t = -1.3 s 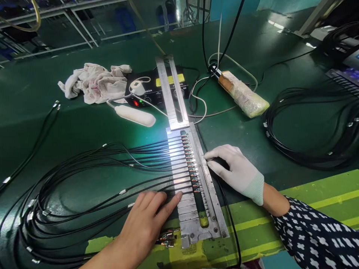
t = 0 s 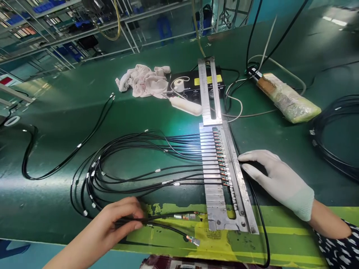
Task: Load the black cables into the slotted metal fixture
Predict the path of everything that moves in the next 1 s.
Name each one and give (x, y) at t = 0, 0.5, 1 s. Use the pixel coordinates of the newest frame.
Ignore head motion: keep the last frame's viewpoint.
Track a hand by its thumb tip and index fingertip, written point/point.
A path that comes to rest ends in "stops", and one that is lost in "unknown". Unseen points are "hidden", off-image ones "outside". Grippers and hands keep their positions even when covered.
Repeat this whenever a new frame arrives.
black cable with silver connector: (163, 226) (179, 193) (166, 196)
black cable with metal connector: (157, 217) (147, 219) (136, 221)
left hand: (140, 220)/(142, 221) (181, 203)/(186, 192) (141, 210)/(143, 203)

